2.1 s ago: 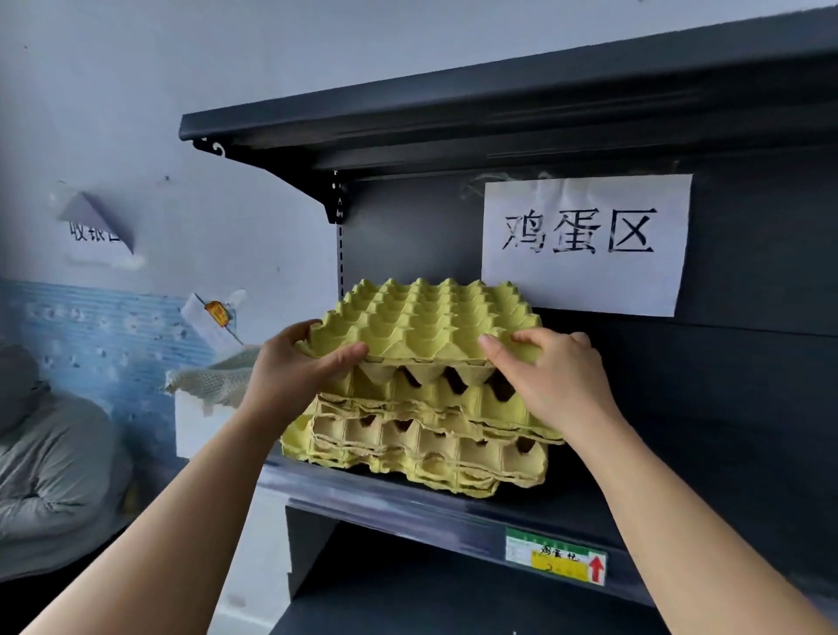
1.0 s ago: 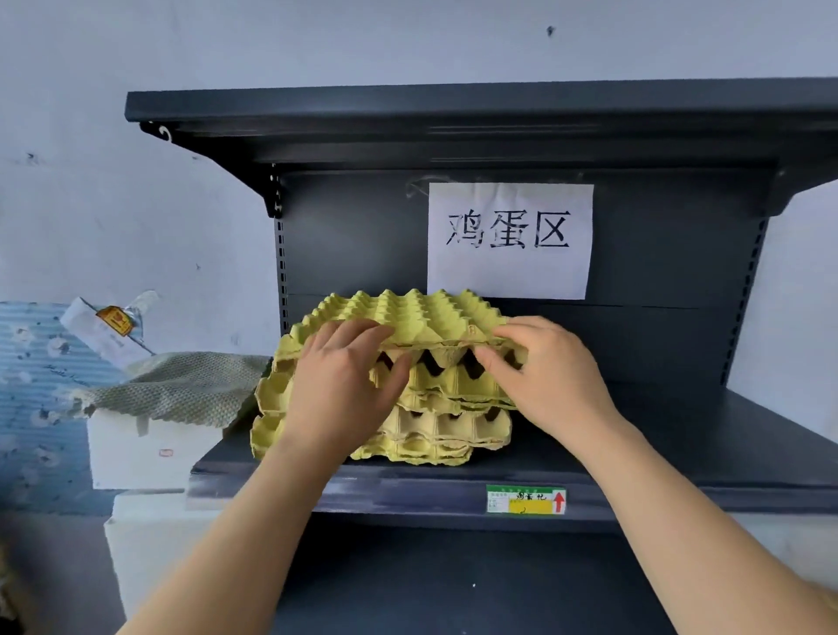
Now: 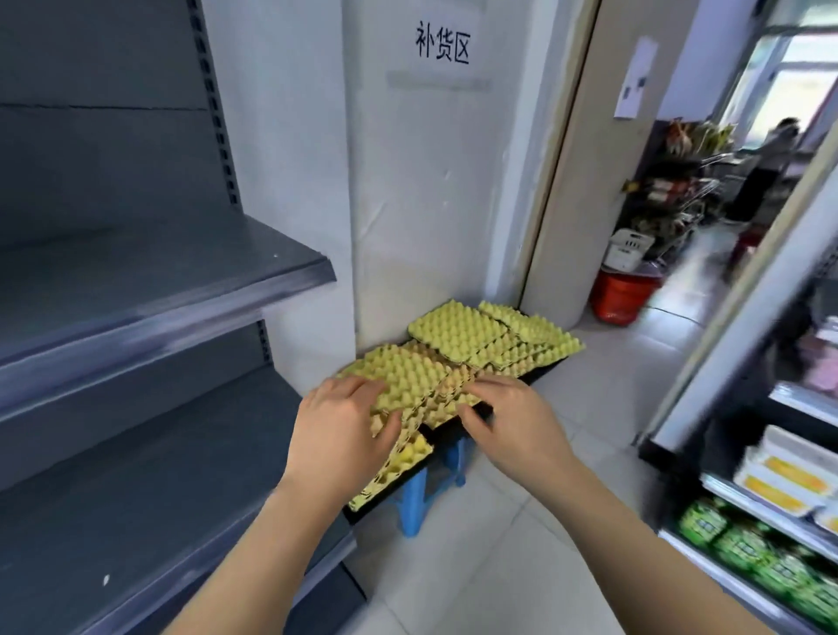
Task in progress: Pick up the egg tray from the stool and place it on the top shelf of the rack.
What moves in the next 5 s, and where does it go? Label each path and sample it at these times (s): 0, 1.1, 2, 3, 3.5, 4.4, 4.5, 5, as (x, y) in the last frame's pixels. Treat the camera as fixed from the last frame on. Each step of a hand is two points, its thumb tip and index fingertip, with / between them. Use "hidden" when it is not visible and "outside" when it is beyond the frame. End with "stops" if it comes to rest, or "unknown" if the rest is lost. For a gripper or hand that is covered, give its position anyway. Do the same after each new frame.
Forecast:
yellow-green egg tray: (456, 329) (456, 329) (458, 326) (456, 286) (444, 228) (148, 110) (34, 76) outside
left hand: (398, 412)/(382, 402) (495, 310)/(485, 311) (469, 343)/(440, 343) (472, 298)/(442, 301) (477, 246)/(443, 251) (279, 208)/outside (154, 191)/outside unknown
right hand: (460, 405)/(464, 391) (524, 297)/(522, 294) (487, 328)/(489, 319) (488, 285)/(484, 279) (486, 230)/(473, 222) (289, 139)/(258, 124) (216, 116)/(189, 99) outside

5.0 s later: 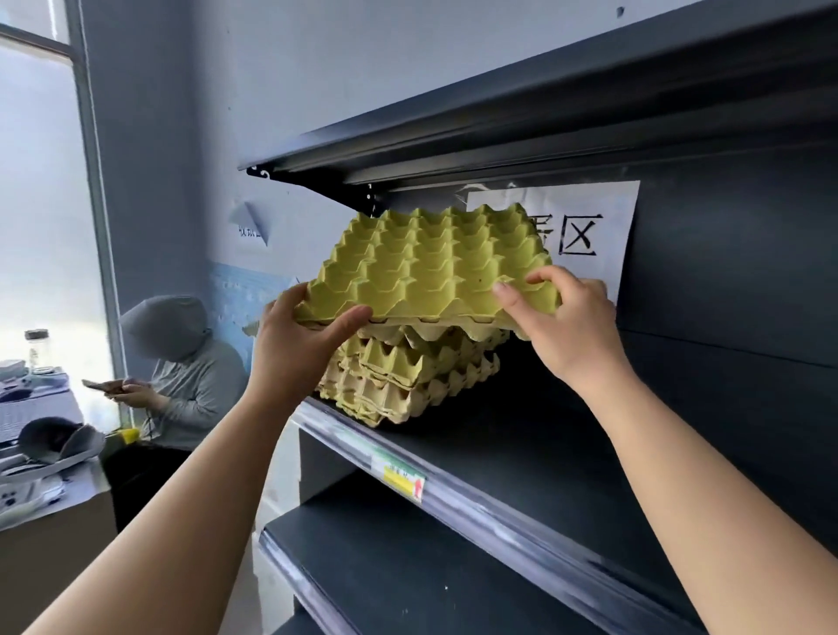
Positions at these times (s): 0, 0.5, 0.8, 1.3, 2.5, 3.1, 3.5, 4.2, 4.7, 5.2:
yellow-green egg tray: (429, 268) (390, 264) (389, 285) (383, 297) (419, 300) stops
left hand: (370, 310)/(322, 287) (315, 269)/(310, 260) (313, 282)/(316, 273) (308, 294)/(309, 283) (476, 582)/(504, 562) unknown
right hand: (500, 285)/(520, 276) (397, 261)/(435, 265) (386, 277)/(427, 289) (375, 293)/(423, 292) outside unknown

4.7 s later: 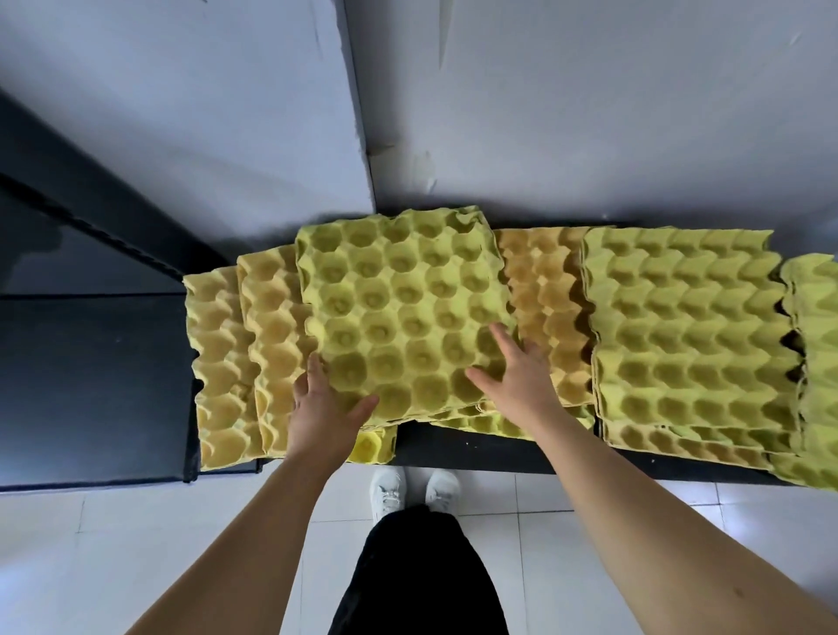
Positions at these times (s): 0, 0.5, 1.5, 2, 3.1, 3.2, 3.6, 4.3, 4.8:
yellow-green egg tray: (406, 314) (412, 297) hidden hidden hidden hidden hidden hidden hidden
left hand: (377, 396)/(314, 349) (368, 374)/(294, 325) unknown
right hand: (463, 367)/(490, 319) (473, 357)/(510, 304) unknown

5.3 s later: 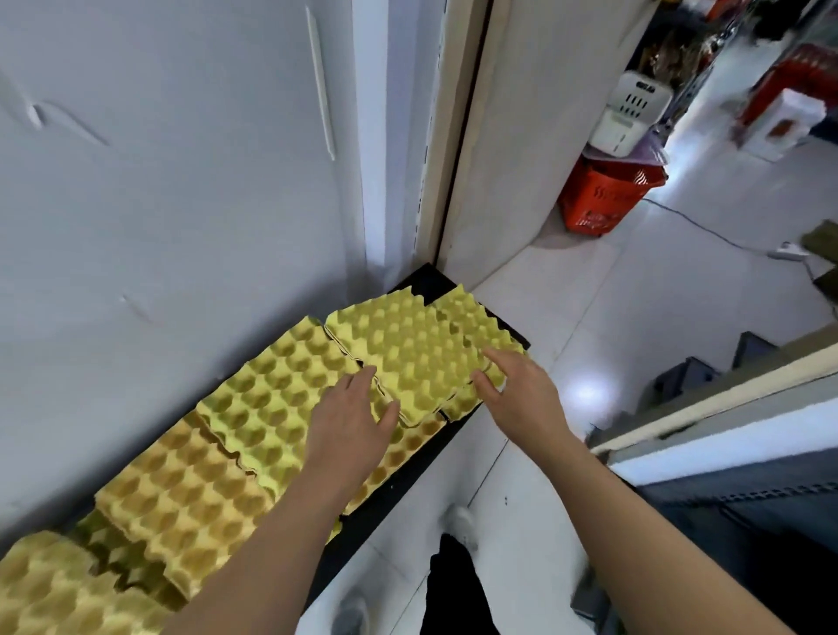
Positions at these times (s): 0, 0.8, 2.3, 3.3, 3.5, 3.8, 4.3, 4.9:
yellow-green egg tray: (403, 351) (401, 349) (271, 305) hidden hidden hidden hidden hidden
left hand: (396, 391)/(370, 355) (426, 391)/(376, 368) (303, 385)/(164, 387) unknown
right hand: (474, 369)/(482, 346) (448, 354)/(454, 333) (379, 279)/(368, 212) unknown

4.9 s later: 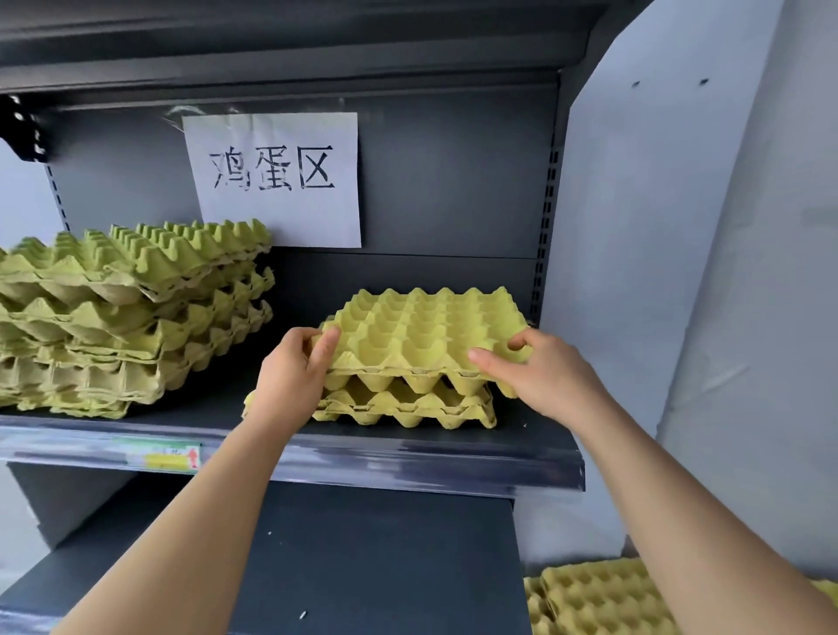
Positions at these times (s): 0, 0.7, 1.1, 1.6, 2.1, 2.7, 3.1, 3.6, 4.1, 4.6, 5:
yellow-green egg tray: (426, 336) (415, 376) stops
tan egg tray: (605, 600) (605, 600) (605, 600) (605, 600) (637, 632) outside (653, 598) (703, 468) (672, 334) (475, 296) (402, 294)
left hand: (334, 325)/(323, 332) (395, 353)/(383, 341) (694, 498)/(667, 479) outside/(701, 622) outside outside (691, 632)/(622, 625) (833, 579)/(693, 515) (784, 467)/(613, 392) (438, 344)/(382, 351) (325, 299)/(264, 294)
right hand: (470, 346)/(508, 336) (509, 371)/(535, 335) (764, 504)/(765, 467) outside/(811, 609) outside outside (738, 631)/(742, 600) (836, 530)/(823, 483) (811, 395)/(790, 352) (587, 320)/(583, 286) (490, 304)/(501, 273)

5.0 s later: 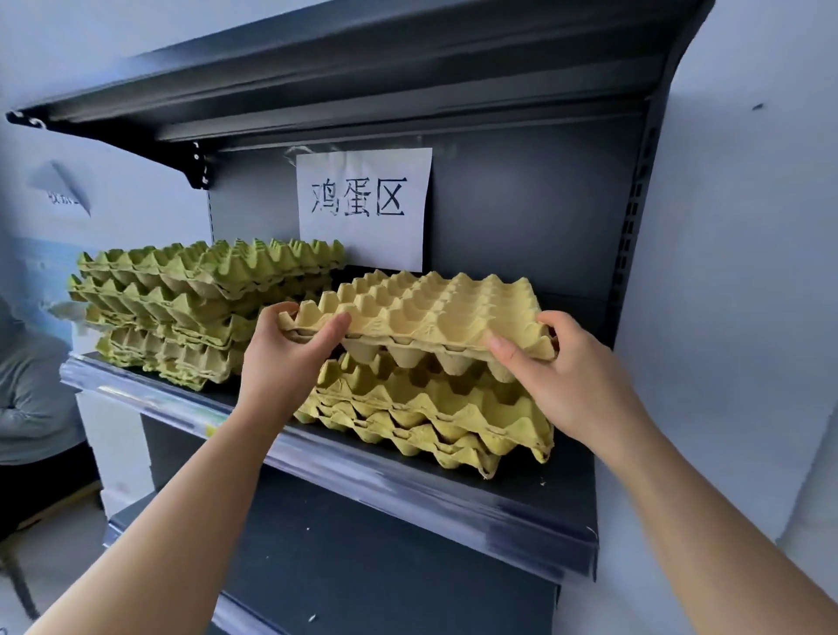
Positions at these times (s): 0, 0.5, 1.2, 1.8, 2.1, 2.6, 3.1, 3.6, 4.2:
tan egg tray: (422, 317) (393, 339) (360, 343) hidden hidden hidden hidden hidden hidden
left hand: (344, 312)/(302, 302) (328, 340)/(304, 332) (397, 410)/(400, 381) outside outside outside outside outside outside
right hand: (492, 337)/(530, 309) (438, 364)/(494, 334) (508, 453)/(543, 420) outside outside outside outside outside outside

